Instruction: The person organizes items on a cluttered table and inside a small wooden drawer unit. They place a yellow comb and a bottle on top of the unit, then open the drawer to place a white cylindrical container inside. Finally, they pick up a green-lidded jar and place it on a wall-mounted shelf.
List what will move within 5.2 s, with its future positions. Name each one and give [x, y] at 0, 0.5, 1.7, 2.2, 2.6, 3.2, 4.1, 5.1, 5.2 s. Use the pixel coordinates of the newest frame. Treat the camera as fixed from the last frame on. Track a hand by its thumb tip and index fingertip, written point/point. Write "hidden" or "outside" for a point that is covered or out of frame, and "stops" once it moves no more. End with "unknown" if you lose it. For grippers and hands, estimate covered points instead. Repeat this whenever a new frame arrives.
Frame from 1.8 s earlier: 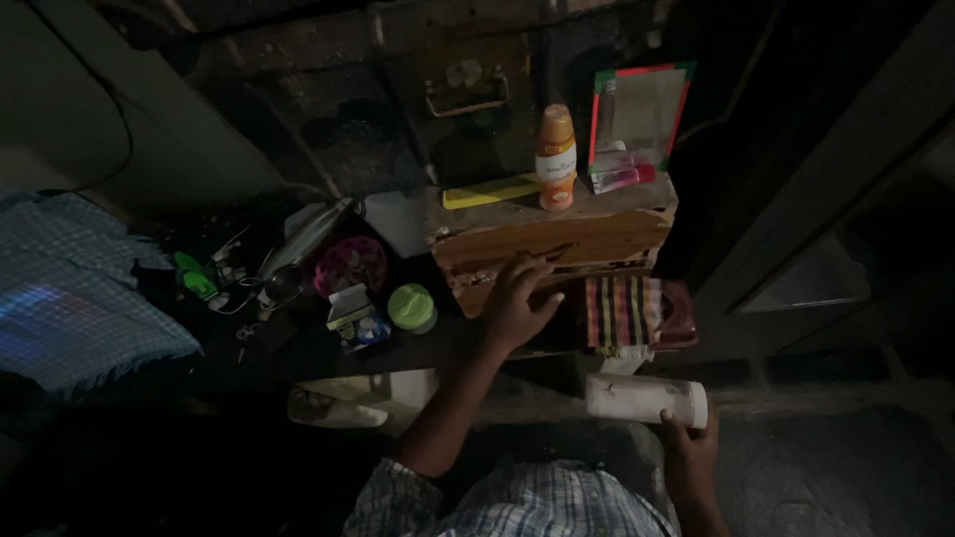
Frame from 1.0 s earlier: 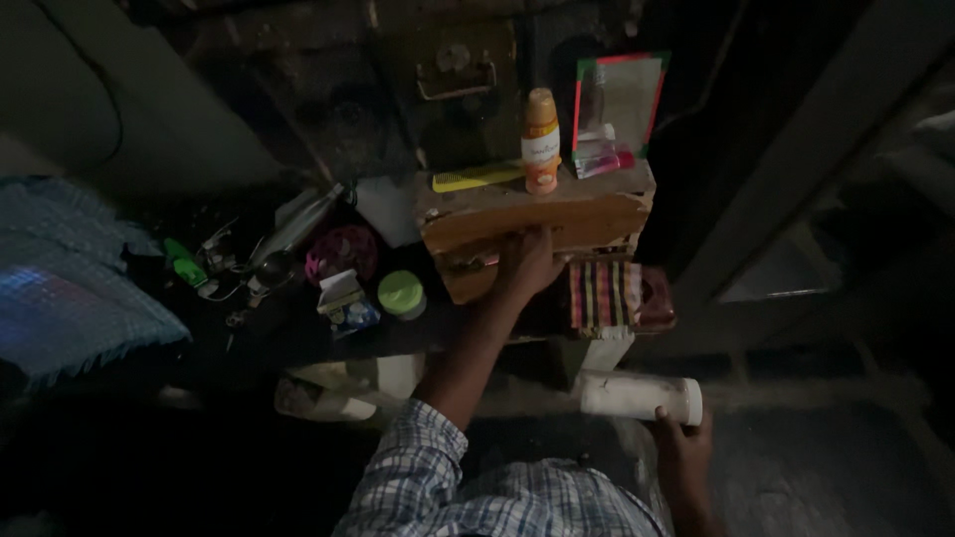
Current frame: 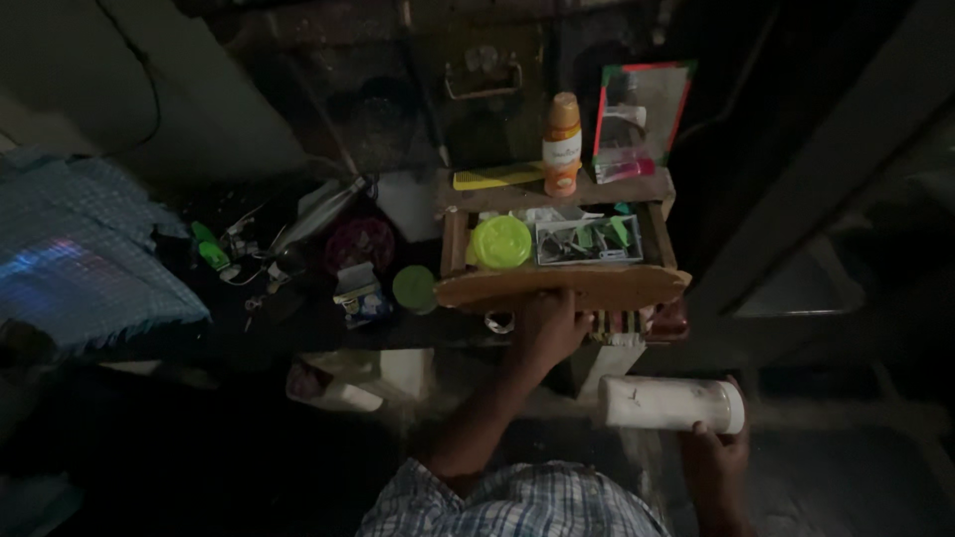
white cylindrical container: [671, 404] [653, 398] [651, 404] [650, 400] [640, 396] [632, 393] [544, 261] [531, 256] [531, 256]
wooden drawer with curved front: [563, 273] [574, 288] [589, 291] stops
lime-green round plastic container: [500, 242] [500, 242] [533, 236] [537, 219] [534, 219] hidden hidden hidden hidden
left hand: [591, 320]/[566, 290] [578, 332]/[568, 317] [552, 338]/[531, 279] [563, 308]/[541, 251] [531, 247]/[526, 170] [523, 221]/[510, 161] [497, 253]/[497, 226] [525, 287]/[505, 239] [526, 286]/[509, 244]
right hand: [701, 420]/[723, 381] [680, 412]/[700, 376] [676, 419]/[701, 383] [672, 416]/[697, 376] [665, 410]/[689, 374] [661, 406]/[690, 374] [544, 295]/[560, 240] [539, 285]/[531, 248] [550, 249]/[543, 242]

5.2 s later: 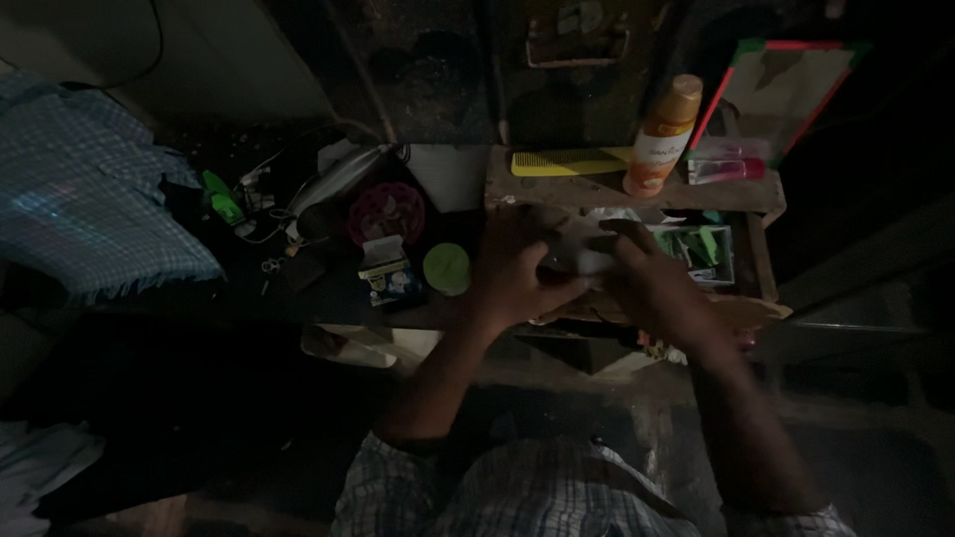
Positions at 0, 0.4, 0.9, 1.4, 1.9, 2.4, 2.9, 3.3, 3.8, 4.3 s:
white cylindrical container: [591, 249] [592, 242] [589, 240] [798, 243] [832, 316] [827, 312] [813, 310] [683, 261] [606, 248] [583, 245]
left hand: [588, 282]/[567, 236] [587, 273]/[561, 229] [576, 263]/[557, 219] [605, 248]/[591, 237] [614, 246]/[585, 242] [602, 247]/[582, 247] [581, 257]/[564, 246] [591, 269]/[569, 271] [566, 260]/[558, 242] [530, 238]/[524, 249]
right hand: [616, 243]/[600, 233] [623, 279]/[608, 248] [605, 278]/[595, 233] [846, 288]/[879, 269] [883, 361]/[912, 342] [881, 360]/[903, 339] [858, 359]/[894, 342] [714, 307]/[754, 261] [612, 281]/[624, 234] [583, 276]/[609, 238]

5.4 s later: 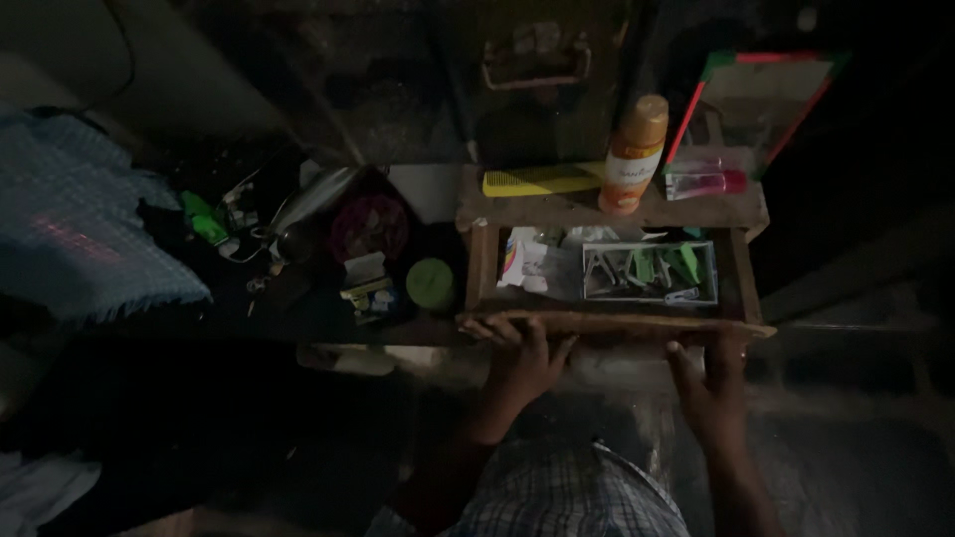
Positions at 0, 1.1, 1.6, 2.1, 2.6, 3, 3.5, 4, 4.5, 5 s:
white cylindrical container: [639, 365] [729, 406] [735, 386] [737, 401] [652, 476] [538, 437] [479, 361] [607, 393] [696, 409] [710, 418]
wooden drawer with curved front: [615, 301] [635, 269] stops
maroon box with striped cloth cover: [675, 328] [675, 328] [704, 316] [704, 330] [589, 384] [479, 366] [436, 307] stops
left hand: [570, 342]/[527, 313] [600, 362]/[574, 309] [659, 331]/[625, 316] [660, 341]/[651, 356] [541, 397]/[536, 386] [446, 379]/[439, 361] [410, 318]/[411, 327] [532, 380]/[530, 362] [609, 309]/[593, 280] [616, 306]/[599, 269]
right hand: [675, 348]/[685, 330] [788, 397]/[785, 380] [784, 355]/[783, 332] [757, 384]/[756, 351] [682, 434]/[667, 386] [555, 391]/[547, 357] [495, 322]/[493, 308] [617, 420]/[635, 380] [752, 414]/[735, 400] [767, 425]/[747, 411]

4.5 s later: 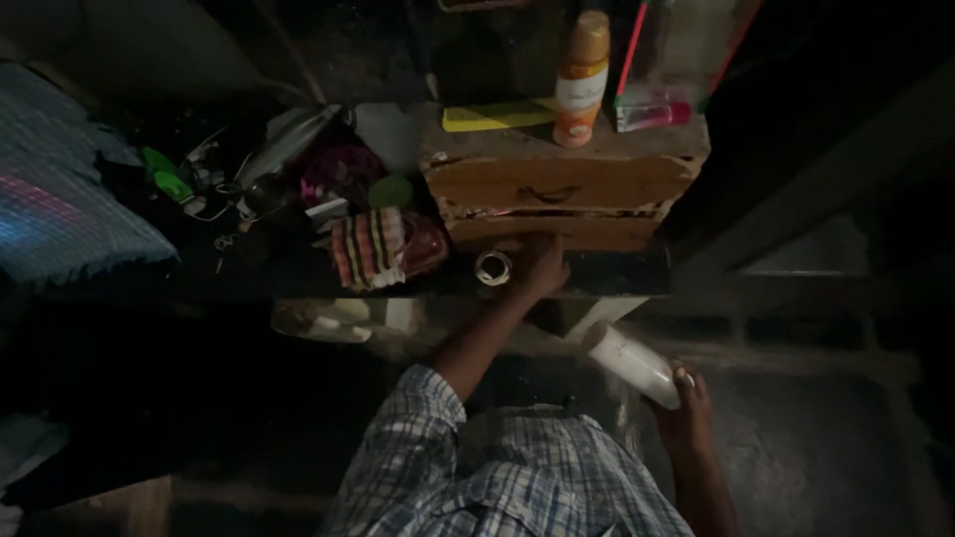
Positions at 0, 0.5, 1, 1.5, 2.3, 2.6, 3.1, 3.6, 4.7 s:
white cylindrical container: [634, 365] [644, 373] [682, 396] [670, 391] [665, 383] [682, 386] [750, 332] [526, 213] [545, 230]
wooden drawer with curved front: [560, 183] [560, 183] [560, 183] [560, 183] [561, 186] [568, 192] [565, 236] [561, 251] [544, 268]
left hand: [567, 266]/[556, 237] [574, 265]/[562, 227] [573, 264]/[562, 223] [570, 253]/[559, 215] [579, 219]/[565, 186] [594, 226]/[578, 212] [580, 308]/[573, 291] [591, 322]/[583, 289] [519, 254]/[505, 233]
right hand: [683, 371]/[673, 362] [694, 380]/[681, 371] [690, 424]/[711, 407] [726, 405]/[708, 395] [681, 410]/[697, 386] [725, 402]/[721, 394] [787, 371]/[813, 349] [545, 238]/[565, 202] [574, 259]/[561, 226]

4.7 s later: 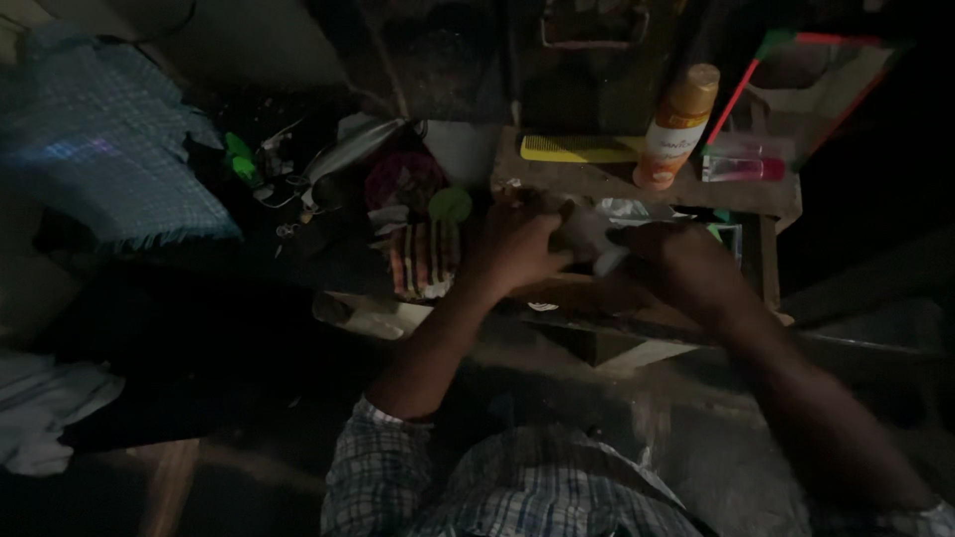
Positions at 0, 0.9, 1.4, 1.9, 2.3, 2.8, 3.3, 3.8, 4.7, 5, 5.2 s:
white cylindrical container: [594, 237] [560, 249] [572, 243] [574, 239] [569, 246] [570, 256] [570, 263] [566, 269] [565, 245] [565, 245] hidden
left hand: [564, 261]/[547, 238] [540, 264]/[542, 259] [546, 260]/[555, 243] [544, 247]/[549, 241] [549, 247]/[539, 223] [555, 323]/[530, 287] [551, 286]/[543, 252] [559, 282]/[513, 295] [582, 334]/[557, 309] [595, 314]/[573, 269] [597, 302]/[574, 255]
right hand: [628, 270]/[614, 235] [569, 285]/[566, 246] [572, 276]/[576, 232] [572, 272]/[578, 210] [574, 281]/[575, 225] [582, 290]/[577, 233] [580, 302]/[578, 251] [595, 306]/[599, 276] [658, 325]/[661, 319] [672, 299]/[672, 293] [670, 281]/[673, 283]

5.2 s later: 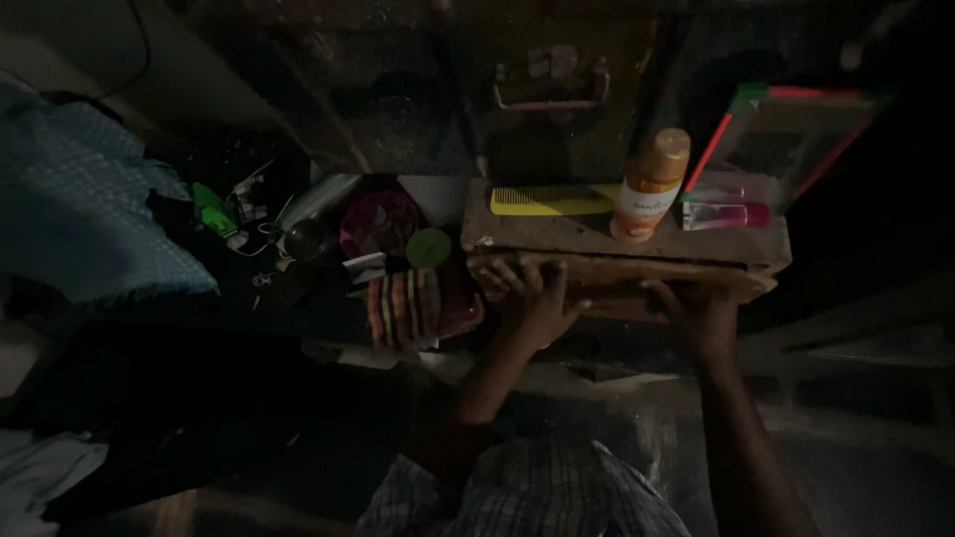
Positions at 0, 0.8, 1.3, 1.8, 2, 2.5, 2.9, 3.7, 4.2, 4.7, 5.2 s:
wooden drawer with curved front: [621, 277] [620, 270] [659, 248] stops
maroon box with striped cloth cover: [418, 307] [418, 307] [418, 307] [455, 292] [445, 298] [488, 353] [663, 371] [742, 325] [724, 314] [741, 316] [741, 316]
left hand: [585, 307]/[560, 262] [564, 322]/[542, 271] [445, 341]/[404, 321] [432, 305]/[433, 304] [426, 325]/[422, 318] [454, 381]/[451, 345] [607, 381]/[572, 354] [704, 342]/[652, 313] [696, 332]/[642, 307] [674, 361]/[642, 329] [594, 388]/[596, 378]
right hand: [650, 286]/[654, 286] [634, 305]/[642, 293] [537, 344]/[533, 319] [505, 293]/[509, 283] [500, 305]/[504, 289] [549, 368]/[553, 349] [722, 412]/[720, 393] [806, 351]/[809, 340] [786, 344]/[793, 330] [787, 363]/[806, 352] [636, 413]/[628, 398]

